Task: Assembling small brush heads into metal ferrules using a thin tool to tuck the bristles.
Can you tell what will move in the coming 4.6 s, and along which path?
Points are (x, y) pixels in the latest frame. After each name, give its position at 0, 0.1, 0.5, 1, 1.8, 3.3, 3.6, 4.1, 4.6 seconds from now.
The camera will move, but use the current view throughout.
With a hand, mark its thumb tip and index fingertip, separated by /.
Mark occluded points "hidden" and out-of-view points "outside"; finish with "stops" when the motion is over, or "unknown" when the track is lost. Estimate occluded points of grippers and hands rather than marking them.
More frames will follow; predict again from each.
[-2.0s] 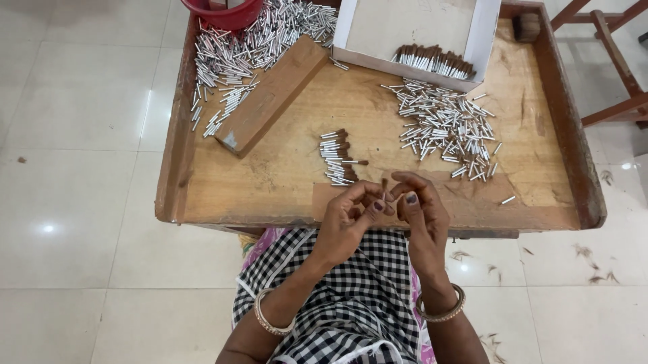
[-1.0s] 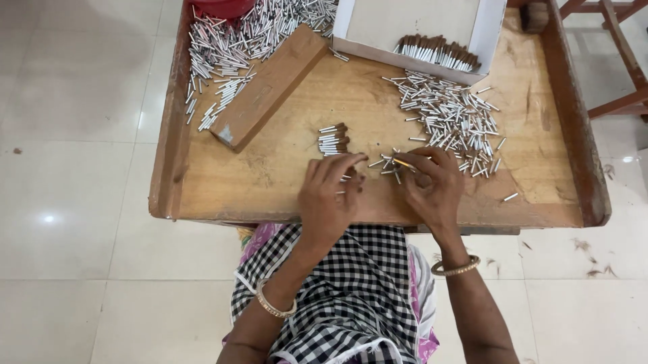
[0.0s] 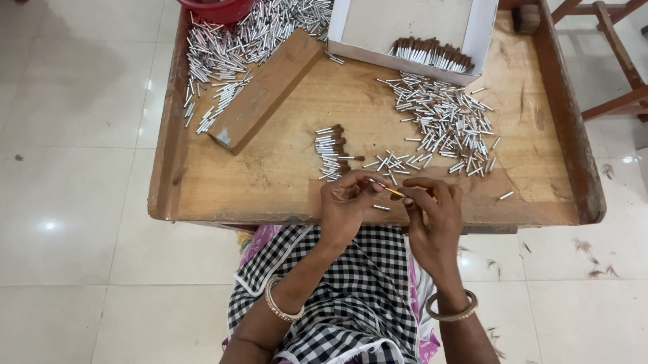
thin yellow-handled tool: (396, 192) (416, 190) (440, 222) (406, 217) (387, 209) (438, 237) (421, 217) (398, 189) (416, 184)
silver ferrule with brown bristles: (377, 183) (386, 180) (394, 213) (352, 186) hidden hidden hidden hidden hidden
silver ferrule with brown bristles: (383, 207) (383, 207) (383, 207) (383, 207) (362, 196) (386, 221) (373, 204) (347, 173) hidden
silver ferrule with brown bristles: hidden hidden hidden hidden hidden hidden hidden (392, 179) (395, 194)
left hand: (382, 187)/(384, 182) (382, 191)/(385, 181) (389, 219)/(395, 210) (341, 185)/(348, 179) (369, 200)/(367, 196) (382, 226)/(386, 216) (377, 216)/(383, 210) (336, 183)/(347, 171) (391, 193)/(394, 183)
right hand: (412, 199)/(404, 188) (410, 195)/(405, 188) (404, 208)/(402, 206) (399, 214)/(395, 212) (406, 213)/(397, 207) (392, 216)/(393, 215) (407, 211)/(398, 194) (402, 194)/(397, 190) (413, 192)/(416, 179)

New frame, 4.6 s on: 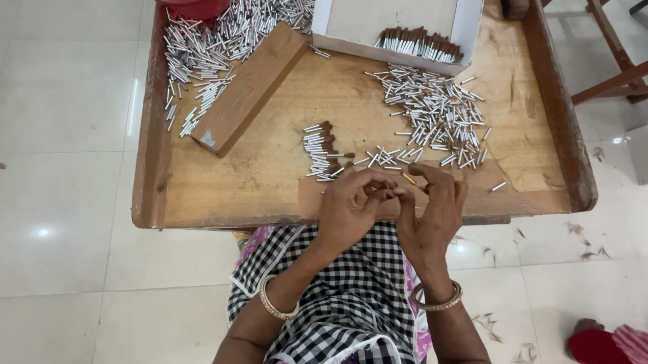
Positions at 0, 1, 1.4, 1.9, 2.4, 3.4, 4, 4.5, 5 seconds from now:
thin yellow-handled tool: (410, 180) (435, 208) (410, 190) (385, 173) (381, 193) hidden (400, 167) (409, 180) (387, 189)
silver ferrule with brown bristles: (390, 190) (383, 202) (373, 195) hidden hidden hidden hidden hidden hidden
silver ferrule with brown bristles: hidden (370, 176) (370, 176) (370, 176) (356, 184) (368, 191) (343, 170) hidden hidden
silver ferrule with brown bristles: hidden hidden hidden hidden hidden hidden (392, 172) (381, 181) (370, 181)
left hand: (386, 189)/(388, 179) (376, 208)/(381, 198) (376, 206)/(381, 204) (361, 183)/(358, 167) (363, 186)/(362, 181) (371, 205)/(376, 197) (332, 178)/(341, 163) (377, 178)/(379, 174) (375, 185)/(374, 180)
right hand: (408, 188)/(410, 174) (388, 197)/(387, 195) (376, 208)/(380, 204) (386, 180)/(382, 171) (403, 200)/(392, 192) (394, 196)/(382, 187) (408, 176)/(405, 164) (402, 192)/(405, 175) (405, 197)/(396, 185)

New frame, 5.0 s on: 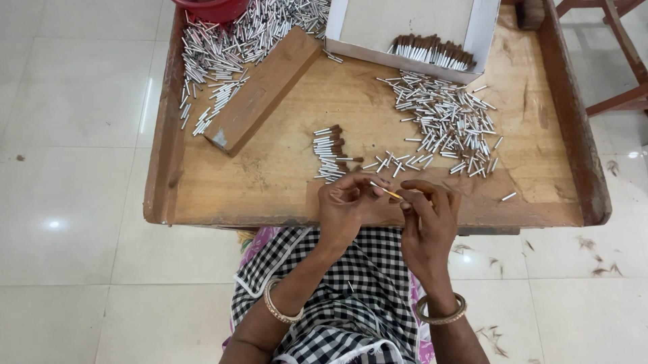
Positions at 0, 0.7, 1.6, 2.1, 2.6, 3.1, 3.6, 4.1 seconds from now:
thin yellow-handled tool: (394, 195) hidden (408, 192) (390, 193) (438, 208) (377, 209) (387, 163) (382, 162)
silver ferrule with brown bristles: hidden hidden (389, 190) (370, 185) (385, 201) (356, 189) hidden hidden
left hand: (382, 190)/(382, 185) (381, 202)/(382, 198) (374, 183)/(382, 181) (376, 186)/(376, 182) (381, 206)/(385, 199) (355, 197)/(365, 191) (362, 176)/(368, 166) (369, 180)/(373, 166)
right hand: (412, 203)/(404, 191) (404, 201)/(396, 186) (403, 192)/(401, 173) (411, 202)/(400, 191) (391, 197)/(389, 195) (382, 204)/(378, 204) (390, 169)/(395, 161) (399, 177)/(394, 164)

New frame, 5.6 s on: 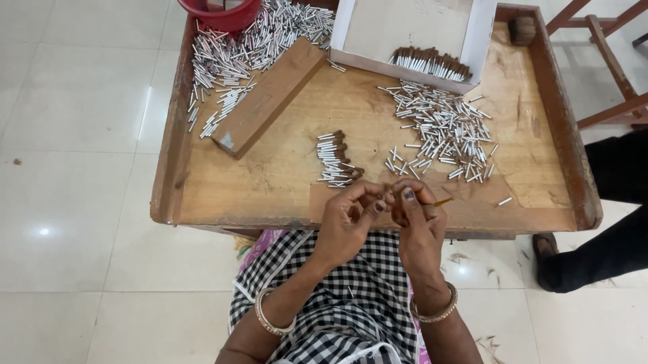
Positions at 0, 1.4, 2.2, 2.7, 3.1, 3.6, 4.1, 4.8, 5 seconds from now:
thin yellow-handled tool: (435, 204) (395, 196) (435, 207) (378, 207) (402, 182) (386, 196) (387, 201) (444, 208) (424, 204)
silver ferrule with brown bristles: hidden (365, 186) (387, 201) (356, 179) hidden hidden hidden hidden hidden
silver ferrule with brown bristles: hidden hidden hidden hidden (380, 190) (363, 187) (371, 191) (389, 206) (372, 193)
left hand: (384, 206)/(388, 198) (370, 188)/(370, 183) (381, 205)/(388, 198) (361, 192)/(367, 189) (379, 195)/(372, 176) (370, 189)/(369, 185) (376, 196)/(377, 191) (365, 210)/(383, 201) (375, 205)/(378, 197)
right hand: (402, 195)/(395, 193) (412, 203)/(403, 194) (392, 200)/(390, 194) (390, 207)/(381, 203) (385, 187)/(383, 182) (406, 204)/(396, 195) (402, 206)/(394, 198) (401, 203)/(395, 204) (405, 200)/(391, 189)

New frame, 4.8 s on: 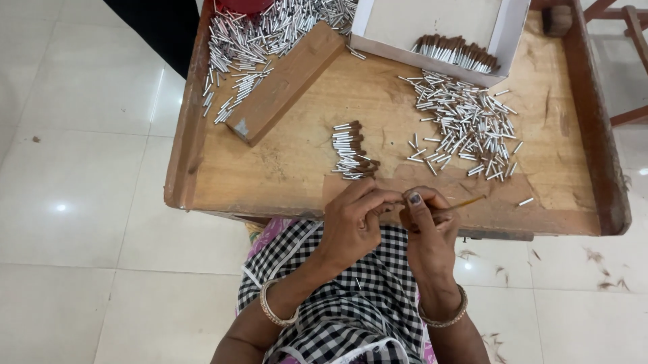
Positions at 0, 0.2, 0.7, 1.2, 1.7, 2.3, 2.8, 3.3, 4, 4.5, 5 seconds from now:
thin yellow-handled tool: (459, 205) (439, 201) (398, 192) (411, 179) (404, 190) (426, 197) (430, 183) (433, 171) (408, 187) (412, 194) (410, 196)
silver ferrule with brown bristles: (402, 201) (385, 188) (368, 171) hidden hidden hidden hidden hidden hidden hidden hidden
silver ferrule with brown bristles: hidden hidden hidden (400, 187) (379, 178) (401, 188) (391, 185) (364, 167) hidden hidden hidden
silver ferrule with brown bristles: hidden hidden hidden hidden hidden hidden hidden hidden (383, 173) (386, 178) (392, 184)
left hand: (376, 204)/(396, 196) (387, 200)/(390, 192) (361, 185)/(374, 173) (386, 188)/(397, 178) (387, 182)/(386, 178) (396, 194)/(399, 184) (397, 200)/(402, 194) (351, 175)/(364, 164) (390, 178)/(388, 174) (394, 185)/(393, 180) (398, 188)/(398, 184)
right hand: (414, 199)/(408, 200) (419, 196)/(405, 184) (404, 197)/(399, 193) (421, 187)/(415, 173) (426, 202)/(416, 191) (415, 195)/(418, 185) (426, 196)/(416, 179) (434, 180)/(435, 170) (425, 194)/(420, 187) (425, 199)/(418, 193) (420, 203)/(416, 192)

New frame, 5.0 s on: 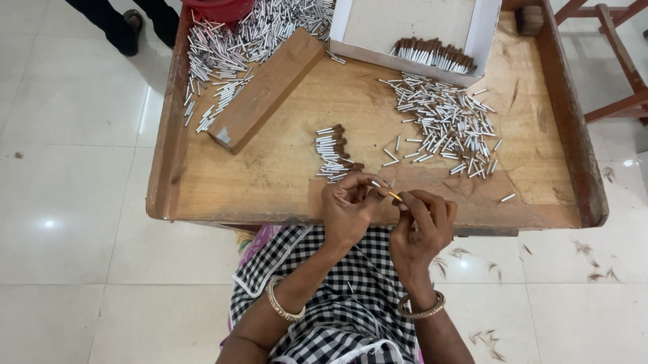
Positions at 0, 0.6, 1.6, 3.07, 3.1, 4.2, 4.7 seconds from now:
thin yellow-handled tool: (396, 196) hidden (406, 204) (374, 227) (372, 227) (403, 254) (360, 278)
silver ferrule with brown bristles: (378, 185) (392, 195) (362, 175) hidden hidden hidden hidden
silver ferrule with brown bristles: hidden hidden (400, 187) (360, 217) (354, 212) (354, 184) hidden
left hand: (384, 189)/(383, 185) (387, 199)/(393, 187) (366, 195)/(371, 189) (360, 220)/(361, 215) (356, 219)/(358, 213) (342, 191)/(346, 180) (331, 198)/(338, 191)
right hand: (405, 203)/(400, 192) (399, 191)/(401, 190) (409, 199)/(403, 199) (392, 233)/(381, 224) (390, 232)/(379, 224) (385, 236)/(385, 239) (364, 287)/(362, 280)

